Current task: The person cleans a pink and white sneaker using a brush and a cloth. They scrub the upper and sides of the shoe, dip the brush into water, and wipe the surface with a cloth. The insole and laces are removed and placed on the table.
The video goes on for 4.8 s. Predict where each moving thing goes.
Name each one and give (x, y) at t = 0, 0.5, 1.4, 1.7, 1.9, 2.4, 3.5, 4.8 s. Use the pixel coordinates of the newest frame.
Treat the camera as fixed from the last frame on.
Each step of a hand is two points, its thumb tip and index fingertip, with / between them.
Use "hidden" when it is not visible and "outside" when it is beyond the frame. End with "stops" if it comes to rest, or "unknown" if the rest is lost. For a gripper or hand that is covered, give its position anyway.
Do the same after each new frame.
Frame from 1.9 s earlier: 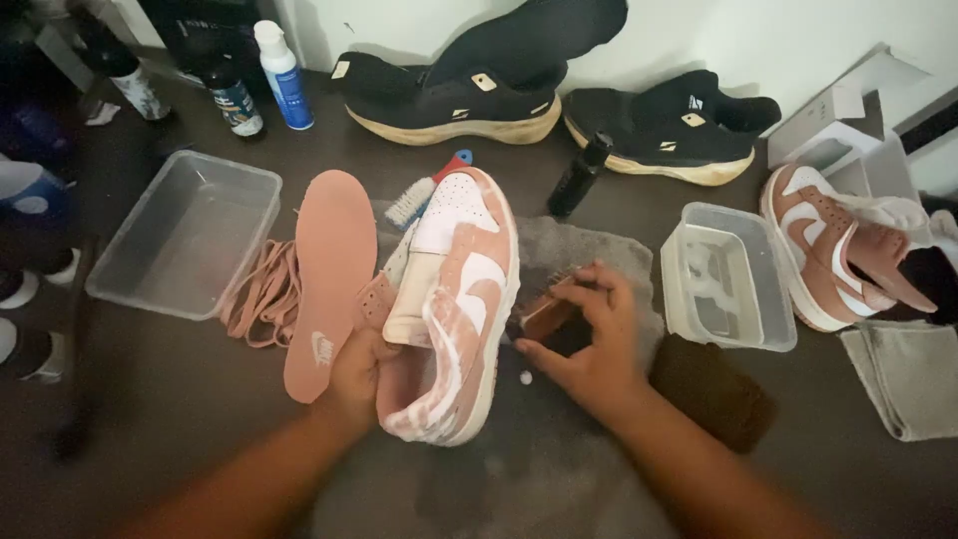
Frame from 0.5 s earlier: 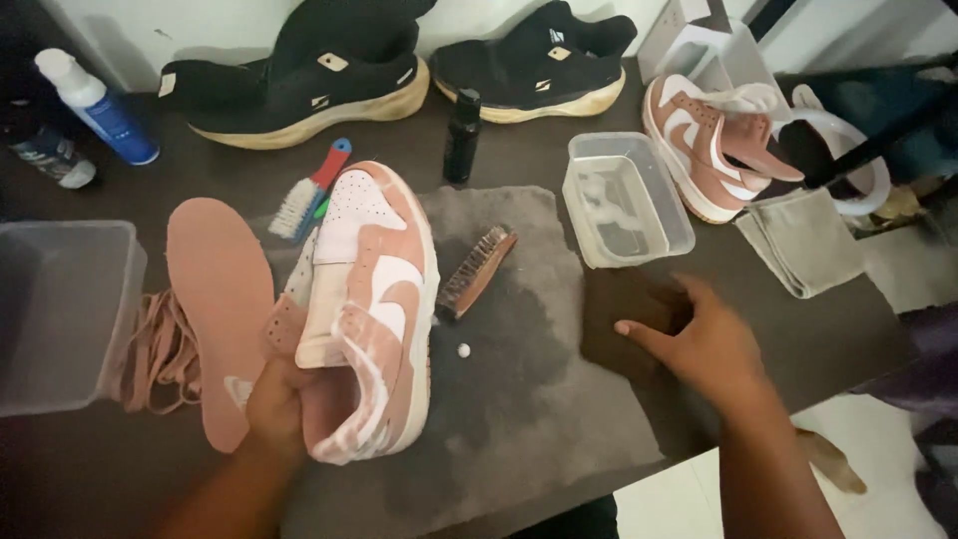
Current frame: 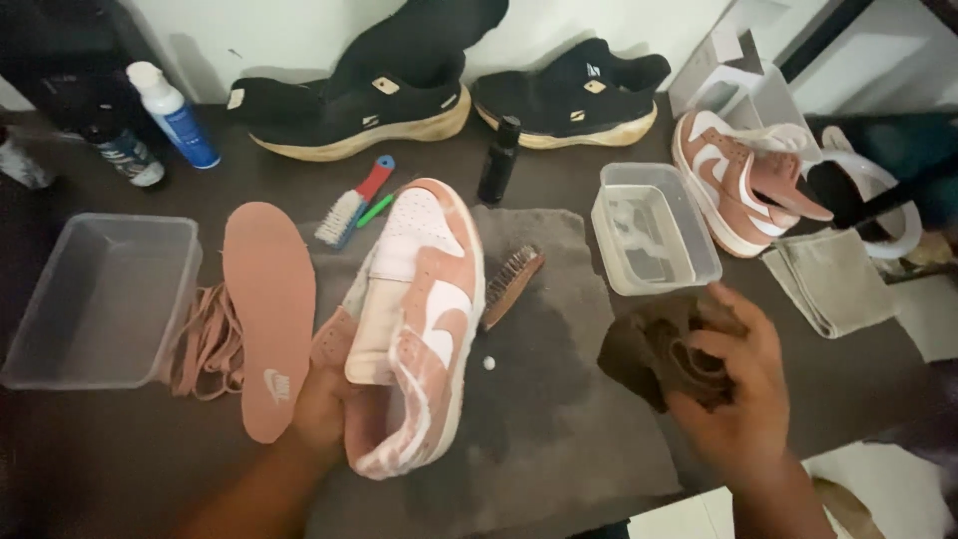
pink and white unlaced sneaker: (412, 326) (429, 351) (426, 350) (420, 342) (423, 341) (419, 336) (447, 352) (463, 367)
dark brown cloth: (671, 352) (570, 219) (491, 297) (485, 339) (483, 346) (474, 373) (630, 281) (556, 314)
left hand: (344, 320)/(392, 354) (389, 364)/(409, 292) (391, 353)/(406, 283) (394, 354)/(396, 276) (396, 362)/(394, 274) (376, 338)/(398, 304) (402, 381)/(420, 295) (441, 385)/(450, 305)
right hand: (672, 375)/(689, 342) (581, 237)/(577, 236) (522, 345)/(497, 316) (504, 394)/(489, 351) (499, 392)/(486, 354) (479, 425)/(476, 382) (617, 313)/(707, 265) (583, 361)/(545, 290)

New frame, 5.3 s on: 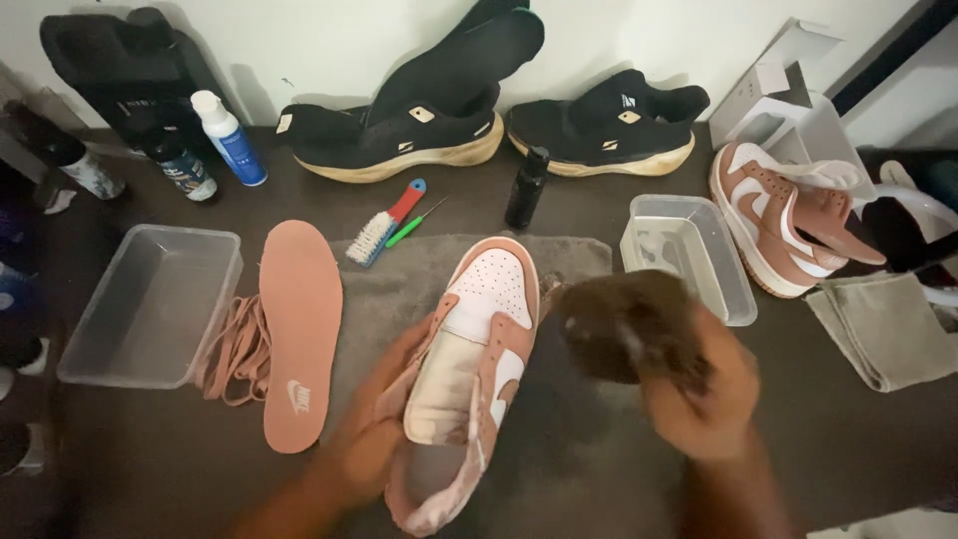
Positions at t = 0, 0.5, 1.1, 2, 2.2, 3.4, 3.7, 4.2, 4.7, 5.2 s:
pink and white unlaced sneaker: (464, 382) (443, 369) (458, 373) (409, 332) (420, 339) (416, 346) (420, 352) (412, 351) (414, 344) (415, 332)
dark brown cloth: (629, 326) (496, 371) (585, 325) (468, 463) (570, 384) (578, 356) (539, 346) (495, 359) (492, 398) (494, 500)
left hand: (428, 388)/(447, 320) (432, 405)/(426, 312) (430, 395)/(431, 316) (356, 368)/(398, 336) (367, 391)/(392, 365) (353, 351)/(385, 315) (348, 351)/(398, 316) (365, 376)/(385, 313) (362, 369)/(387, 323) (372, 363)/(393, 310)
right hand: (648, 359)/(680, 319) (548, 425)/(498, 369) (591, 370)/(600, 317) (532, 517)/(477, 468) (589, 433)/(593, 342) (606, 381)/(608, 339) (554, 358)/(585, 300) (472, 446)/(511, 329) (503, 439)/(502, 373) (506, 489)/(479, 468)

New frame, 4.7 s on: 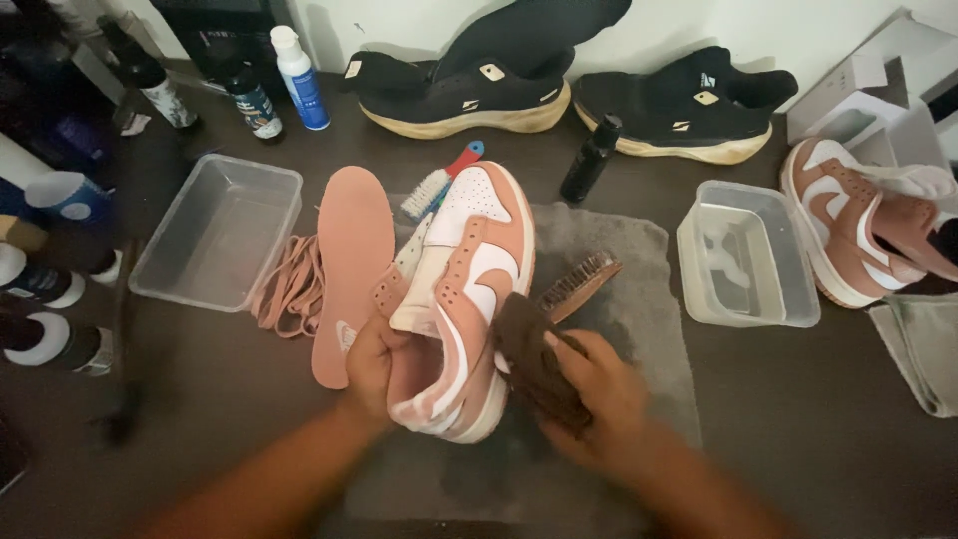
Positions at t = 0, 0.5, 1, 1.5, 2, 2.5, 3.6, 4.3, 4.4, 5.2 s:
pink and white unlaced sneaker: (461, 302) (462, 292) (471, 296) (469, 300) (476, 290) (478, 287) (477, 297) (464, 273) (463, 272) (470, 255)
dark brown cloth: (536, 364) (532, 459) (480, 459) (583, 440) (552, 414) (603, 341) (653, 289) (490, 416) (505, 400) (511, 373)
left hand: (409, 319)/(437, 280) (418, 316)/(441, 268) (445, 326)/(462, 246) (443, 319)/(449, 246) (464, 338)/(445, 235) (473, 357)/(449, 244) (441, 321)/(451, 238) (436, 310)/(437, 223) (435, 297)/(432, 213) (465, 334)/(437, 230)
right hand: (540, 406)/(552, 339) (547, 450)/(519, 428) (516, 490)/(481, 496) (604, 441)/(609, 403) (583, 398)/(583, 368) (600, 369)/(617, 317) (651, 308)/(689, 273) (502, 438)/(475, 443) (516, 424)/(502, 425) (484, 409)/(472, 394)

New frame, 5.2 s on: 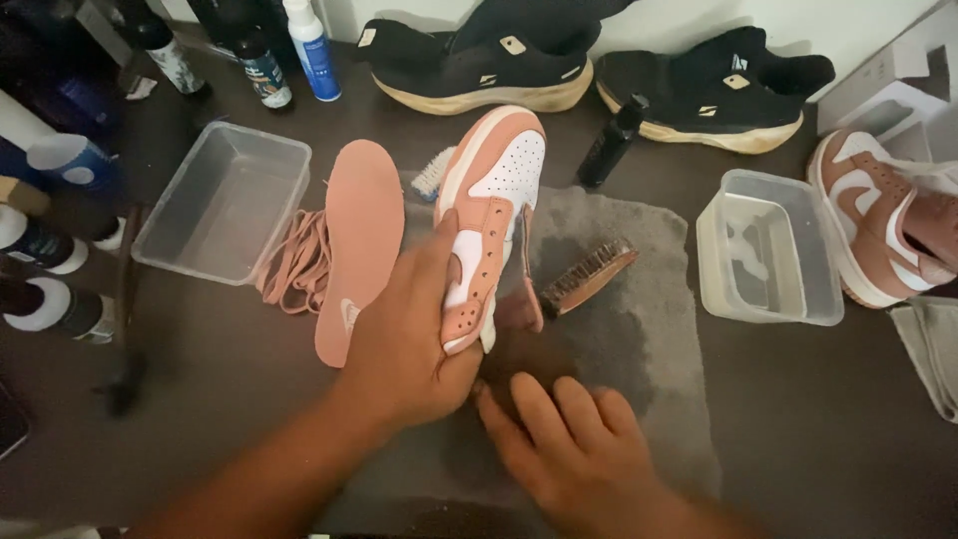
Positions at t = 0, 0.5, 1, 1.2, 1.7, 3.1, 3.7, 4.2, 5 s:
pink and white unlaced sneaker: (488, 247) (495, 249) (492, 268) (489, 270) (491, 269) (481, 293) (479, 307) (477, 318) (500, 334)
dark brown cloth: (527, 374) (555, 363) (540, 384) (533, 382) (498, 386) (515, 437) (590, 392) (634, 278) (653, 276)
left hand: (480, 330)/(455, 219) (483, 342)/(459, 219) (468, 319)/(452, 217) (476, 316)/(451, 220) (479, 309)/(447, 222) (431, 293)/(454, 272) (417, 292)/(443, 274) (418, 304)/(466, 266) (446, 343)/(487, 292)
right hand: (497, 410)/(485, 394) (549, 394)/(532, 379) (569, 420)/(548, 354) (557, 422)/(536, 364) (531, 400)/(511, 376) (520, 497)/(525, 470) (595, 426)/(624, 386) (633, 312)/(644, 281) (691, 302)/(734, 243)

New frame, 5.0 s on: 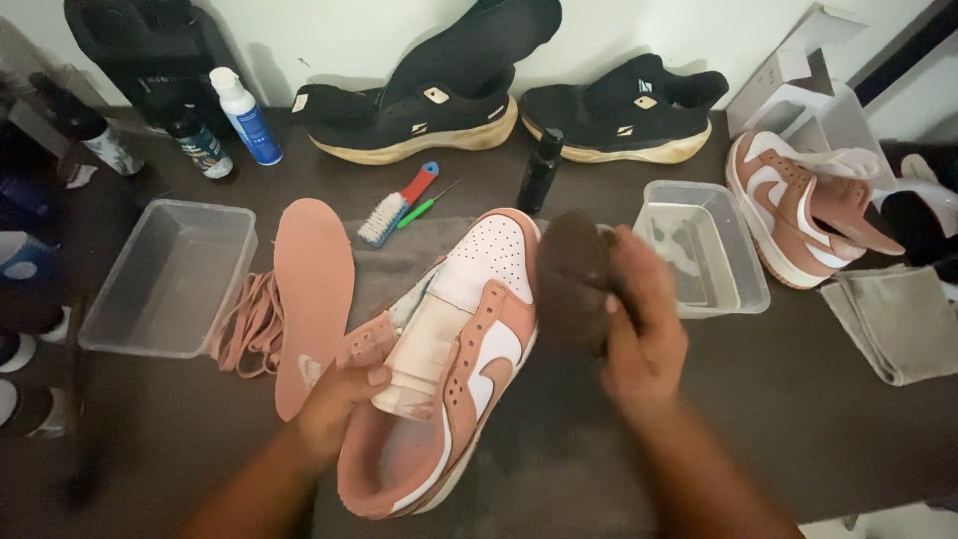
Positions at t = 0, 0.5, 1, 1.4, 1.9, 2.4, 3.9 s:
pink and white unlaced sneaker: (446, 359) (442, 352) (462, 376) (465, 378) (476, 385) (480, 388) (435, 359)
dark brown cloth: (576, 284) (567, 338) (617, 274) (605, 265) (622, 273) (610, 317) (484, 436)
left hand: (391, 375)/(432, 321) (396, 367)/(433, 293) (419, 399)/(448, 312) (404, 416)/(448, 315) (419, 424)/(463, 320) (425, 436)/(471, 328) (381, 362)/(412, 351)
right hand: (613, 304)/(638, 246) (587, 382)/(584, 328) (603, 321)/(620, 268) (604, 316)/(614, 265) (601, 328)/(623, 276) (598, 339)/(620, 336) (502, 439)/(507, 444)

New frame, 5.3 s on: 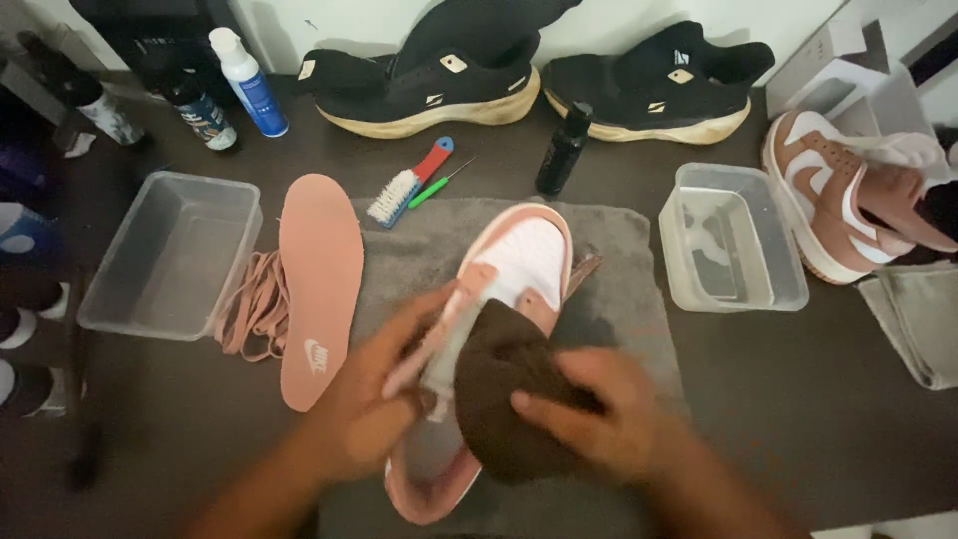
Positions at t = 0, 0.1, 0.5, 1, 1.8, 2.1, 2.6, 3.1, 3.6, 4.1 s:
pink and white unlaced sneaker: (467, 352) (469, 361) (479, 369) (470, 367) (498, 374) (461, 352) (439, 342) (430, 324) (406, 308) (418, 308)
dark brown cloth: (516, 392) (547, 325) (543, 351) (540, 356) (680, 261) (591, 296) (644, 287) (584, 388) (643, 302) (687, 278)
left hand: (413, 405)/(463, 290) (414, 410)/(463, 296) (425, 409)/(467, 300) (421, 403)/(465, 301) (423, 424)/(483, 315) (394, 390)/(438, 328) (370, 351)/(399, 344) (366, 339)/(390, 310) (343, 337)/(346, 322) (346, 331)/(351, 329)
right hand: (533, 389)/(571, 402) (562, 345)/(576, 336) (560, 350)/(584, 347) (577, 406)/(566, 347) (683, 314)/(700, 252) (609, 342)/(598, 287) (649, 334)/(667, 287) (592, 389)/(557, 360) (701, 324)/(668, 314) (777, 325)/(728, 272)

